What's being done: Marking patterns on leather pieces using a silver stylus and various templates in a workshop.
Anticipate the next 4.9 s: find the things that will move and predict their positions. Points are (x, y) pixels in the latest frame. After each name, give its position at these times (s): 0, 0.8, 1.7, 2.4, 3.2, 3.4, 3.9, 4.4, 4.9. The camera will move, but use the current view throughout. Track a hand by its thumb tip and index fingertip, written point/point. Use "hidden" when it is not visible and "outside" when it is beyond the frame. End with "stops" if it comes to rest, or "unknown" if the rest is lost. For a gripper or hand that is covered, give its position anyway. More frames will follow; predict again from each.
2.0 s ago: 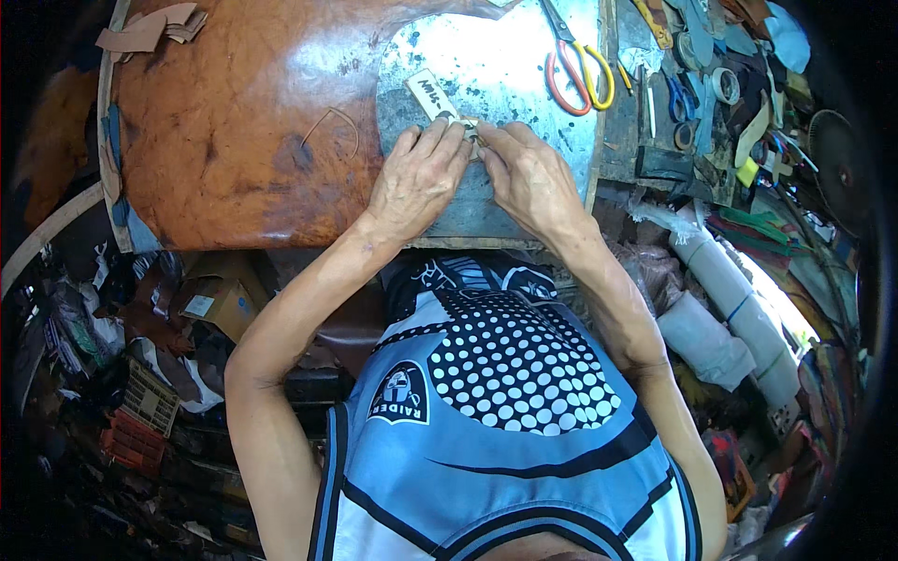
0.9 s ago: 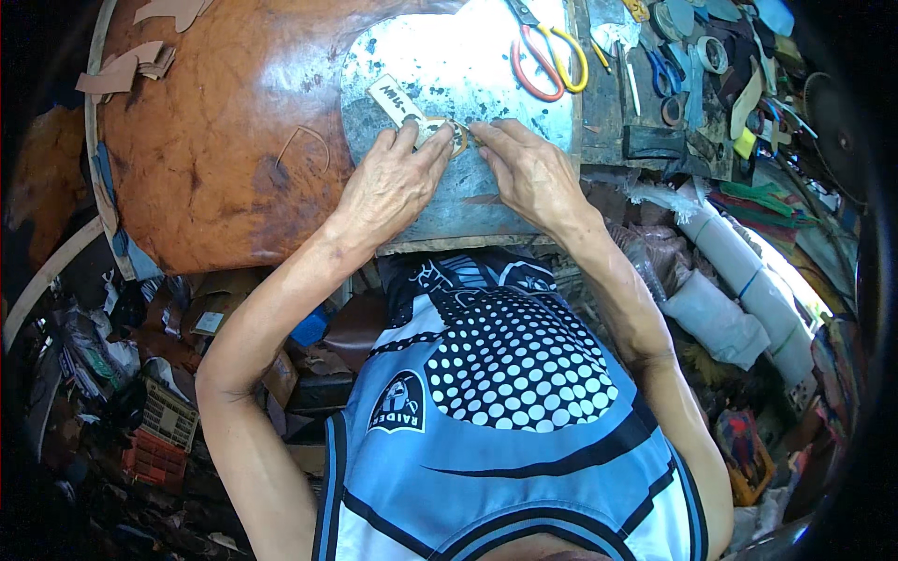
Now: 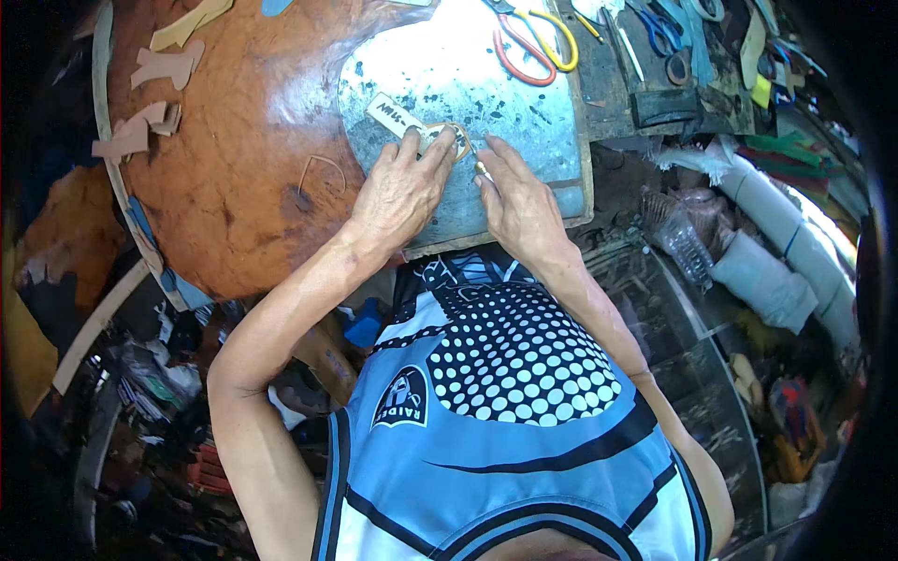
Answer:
white and blue lettered template: (398, 121) (398, 121) (398, 121) (420, 134) (341, 117) (424, 155) (420, 167) (539, 193) (425, 135)
metal stylus knife with brass collar: (481, 168) (456, 182) (416, 207) (478, 137) (400, 142) (455, 190) (453, 200) (568, 241) (480, 129)
tan leather piece with rounded end: (463, 143) (463, 143) (463, 143) (364, 120) (273, 109) (235, 86) (216, 96) stops
tan leather piece with rounded end: (189, 24) (189, 24) (189, 24) (189, 24) (189, 24) (189, 24) (175, 31) (372, 139) (401, 187)
left hand: (424, 180)/(446, 145) (427, 155)/(461, 145) (445, 162)/(458, 150) (352, 143)/(351, 121) (290, 93)/(305, 79) (251, 68)/(260, 54) (238, 6)/outside (400, 141)/(414, 134) (377, 166)/(361, 128)
right hand: (484, 180)/(484, 155) (451, 192)/(468, 173) (412, 203)/(432, 199) (459, 153)/(483, 131) (361, 145)/(377, 144) (429, 181)/(450, 171) (444, 205)/(464, 182) (542, 221)/(550, 211) (464, 137)/(465, 125)

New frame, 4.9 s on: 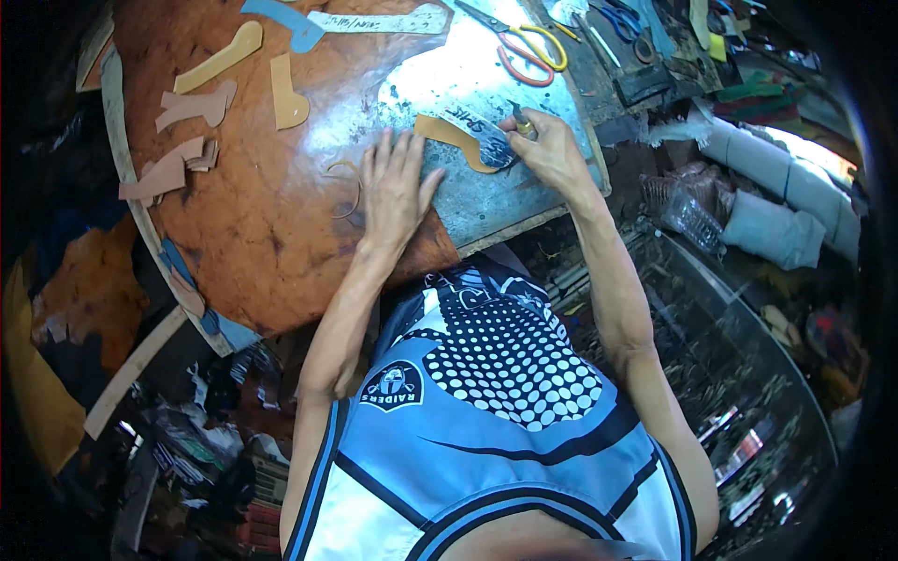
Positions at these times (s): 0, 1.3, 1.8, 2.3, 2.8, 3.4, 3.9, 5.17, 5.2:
white and blue lettered template: (480, 136) (474, 144) (470, 140) (467, 138) (467, 139) (457, 157) stops
metal stylus knife with brass collar: (525, 126) (513, 165) (514, 165) (514, 167) (521, 164) hidden hidden (486, 176) (485, 178)
left hand: (435, 173)/(418, 137) (469, 170)/(438, 119) (467, 171)/(438, 121) (469, 174)/(445, 132) (466, 160)/(452, 128) (459, 155)/(452, 123) (458, 159)/(449, 125) (463, 170)/(458, 136) (465, 170)/(458, 136)
right hand: (514, 134)/(509, 125) (501, 173)/(500, 143) (501, 173)/(499, 143) (502, 175)/(500, 146) (507, 176)/(511, 146) (489, 202)/(481, 177) (486, 201)/(479, 177) (515, 191)/(496, 178) (515, 190)/(494, 177)

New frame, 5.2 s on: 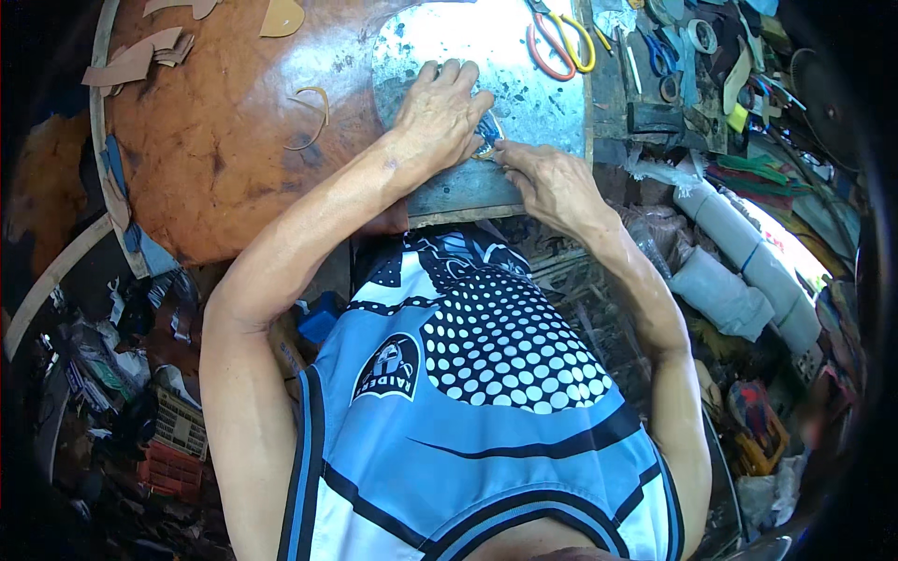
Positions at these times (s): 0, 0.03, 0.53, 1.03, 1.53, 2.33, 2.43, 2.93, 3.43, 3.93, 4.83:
white and blue lettered template: (487, 129) (487, 129) (487, 129) (487, 129) (487, 129) (487, 129) (487, 129) (487, 129) (487, 129) (487, 129) (605, 136)
metal stylus knife with brass collar: (494, 151) (493, 152) (496, 154) (511, 144) (518, 135) (546, 129) (525, 136) (487, 113) (503, 157) (547, 154) (577, 193)
tan leather piece with rounded end: (507, 144) (507, 144) (507, 144) (507, 144) (507, 144) (507, 144) (507, 144) (507, 144) (507, 144) (507, 144) (594, 128)
thin tan leather offcut: hidden hidden hidden hidden hidden hidden hidden hidden hidden (512, 154) (554, 163)
left hand: (472, 137)/(481, 101) (473, 138)/(481, 101) (472, 139)/(482, 105) (479, 140)/(491, 125) (490, 148)/(493, 130) (488, 134)/(488, 117) (489, 133)/(485, 115) (474, 126)/(468, 108) (470, 125)/(461, 105) (460, 120)/(457, 86) (546, 158)/(538, 165)
right hand: (519, 176)/(503, 156) (519, 175)/(502, 155) (531, 161)/(508, 152) (536, 141)/(516, 136) (543, 127)/(517, 124) (545, 139)/(535, 112) (525, 144)/(523, 118) (490, 121)/(488, 101) (503, 160)/(501, 142) (530, 159)/(540, 147) (582, 148)/(585, 149)

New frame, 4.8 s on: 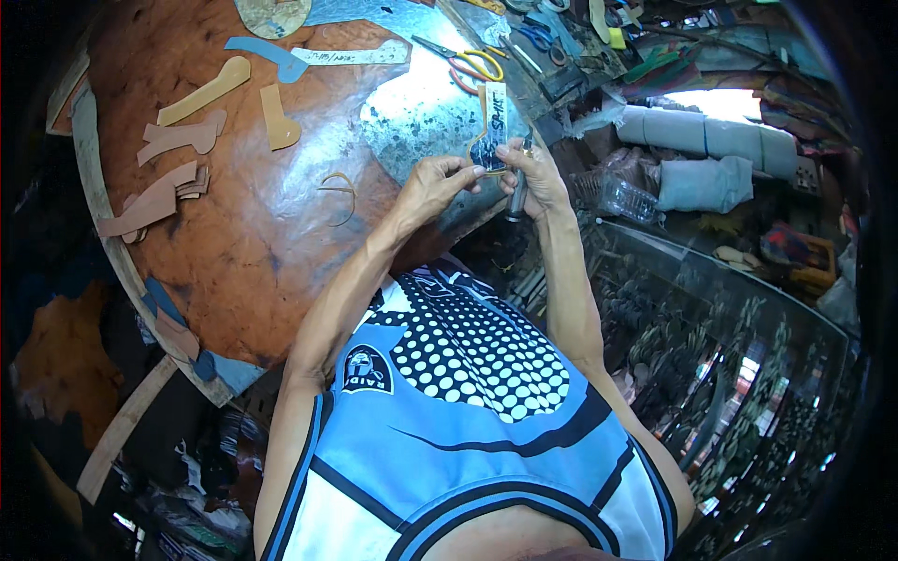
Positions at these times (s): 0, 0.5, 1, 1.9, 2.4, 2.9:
white and blue lettered template: (492, 129) (571, 116) (496, 138) (354, 118) (373, 157) (373, 163)
metal stylus knife with brass collar: (519, 185) (559, 176) (529, 187) (422, 168) (436, 205) (437, 203)
tan leather piece with rounded end: (480, 129) (481, 134) (482, 139) (313, 103) (304, 103) (309, 93)
thin tan leather offcut: (488, 173) (450, 277) hidden hidden hidden hidden
left hand: (479, 172)/(479, 181) (447, 239)/(437, 255) (464, 174)/(472, 175) (312, 125)/(315, 128) (321, 127)/(295, 130) (334, 116)/(308, 112)
right hand: (501, 148)/(506, 148) (563, 134)/(564, 131) (509, 160)/(508, 159) (389, 141)/(392, 143) (404, 180)/(409, 182) (409, 177)/(414, 177)

